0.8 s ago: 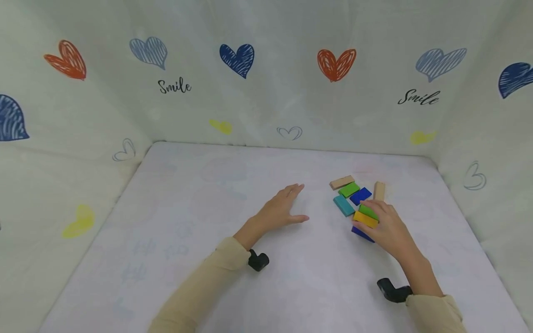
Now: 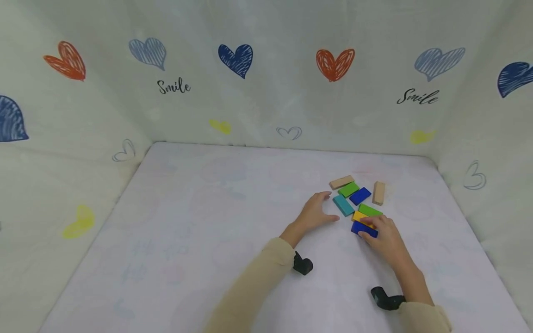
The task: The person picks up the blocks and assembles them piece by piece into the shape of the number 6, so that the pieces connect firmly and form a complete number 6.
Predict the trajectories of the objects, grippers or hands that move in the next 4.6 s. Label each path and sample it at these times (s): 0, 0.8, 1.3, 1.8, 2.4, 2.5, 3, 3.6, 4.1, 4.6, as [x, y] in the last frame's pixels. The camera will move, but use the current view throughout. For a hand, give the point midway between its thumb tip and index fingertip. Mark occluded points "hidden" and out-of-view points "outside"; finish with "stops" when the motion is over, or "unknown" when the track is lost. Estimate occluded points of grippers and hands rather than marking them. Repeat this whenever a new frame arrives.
teal block: [343, 205] [343, 204] [342, 204] [340, 201] [324, 205] [321, 204] [302, 199] [281, 196] [267, 193] [261, 192]
dark blue block: [364, 230] [363, 230] [362, 231] [361, 229] [351, 223] [348, 222] [333, 212] [315, 202] [300, 192] [285, 185]
left hand: [334, 205] [343, 205] [342, 205] [339, 203] [323, 206] [319, 205] [299, 201] [279, 197] [264, 192] [258, 192]
right hand: [361, 229] [362, 232] [361, 233] [359, 231] [349, 223] [345, 221] [330, 212] [311, 203] [296, 192] [281, 185]

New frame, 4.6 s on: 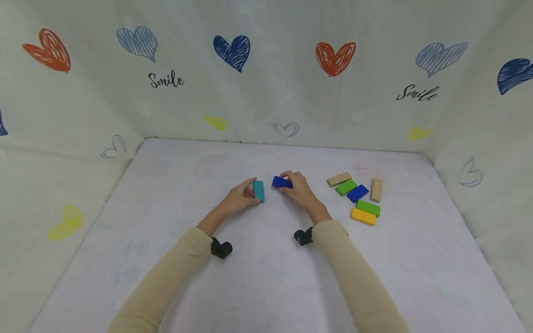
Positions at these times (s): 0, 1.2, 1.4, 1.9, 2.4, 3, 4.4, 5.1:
dark blue block: [282, 183] [275, 178] [274, 177] [271, 175] stops
right hand: [278, 183] [280, 178] [278, 177] [275, 174] [274, 173] [274, 173] [281, 170] [297, 185]

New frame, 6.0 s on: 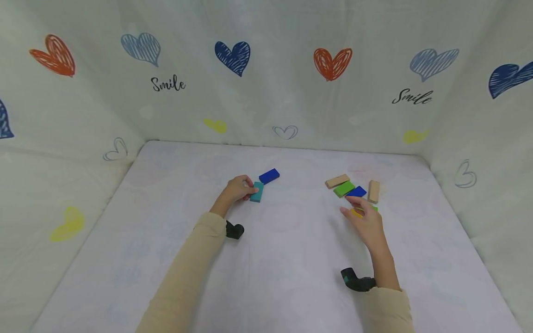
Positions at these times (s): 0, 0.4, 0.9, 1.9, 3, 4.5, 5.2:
yellow block: [356, 215] [356, 215] [361, 217] [360, 218] [346, 218] [296, 216] [278, 217]
right hand: [344, 204] [362, 210] [368, 216] [362, 221] [348, 221] [297, 219] [278, 221]

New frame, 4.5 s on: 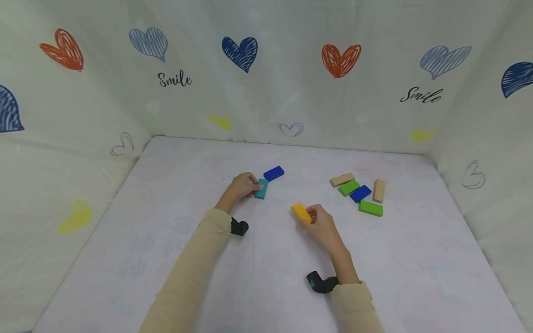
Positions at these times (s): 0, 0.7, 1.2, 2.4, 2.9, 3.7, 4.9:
yellow block: [301, 214] [284, 214] [272, 214] [259, 208] stops
right hand: [302, 217] [283, 218] [271, 217] [257, 211] stops

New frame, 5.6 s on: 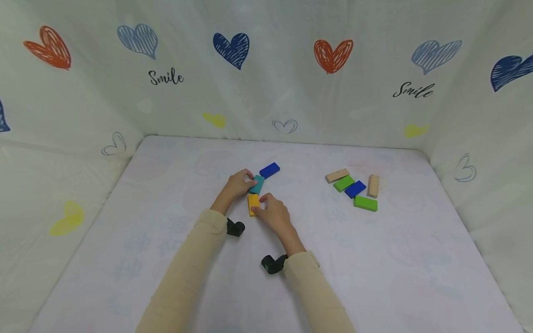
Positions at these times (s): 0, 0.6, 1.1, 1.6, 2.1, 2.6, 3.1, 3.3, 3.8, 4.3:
left hand: [252, 181] [244, 197] stops
right hand: [254, 207] [254, 207] [256, 206] [299, 200] [345, 199] [367, 203] stops

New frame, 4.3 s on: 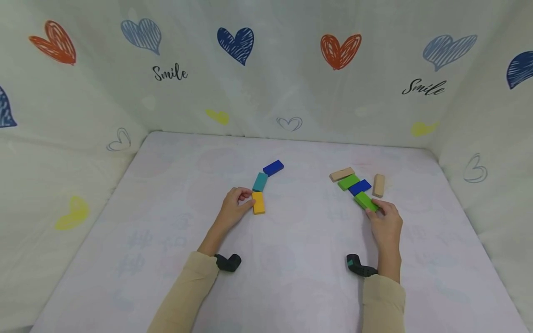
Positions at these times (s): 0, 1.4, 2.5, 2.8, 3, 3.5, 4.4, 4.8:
green block: [366, 203] [310, 207] [278, 221] [270, 226] [266, 228] [261, 227] stops
right hand: [372, 205] [313, 209] [277, 225] [268, 228] [262, 227] [258, 225] [261, 225] [263, 224]

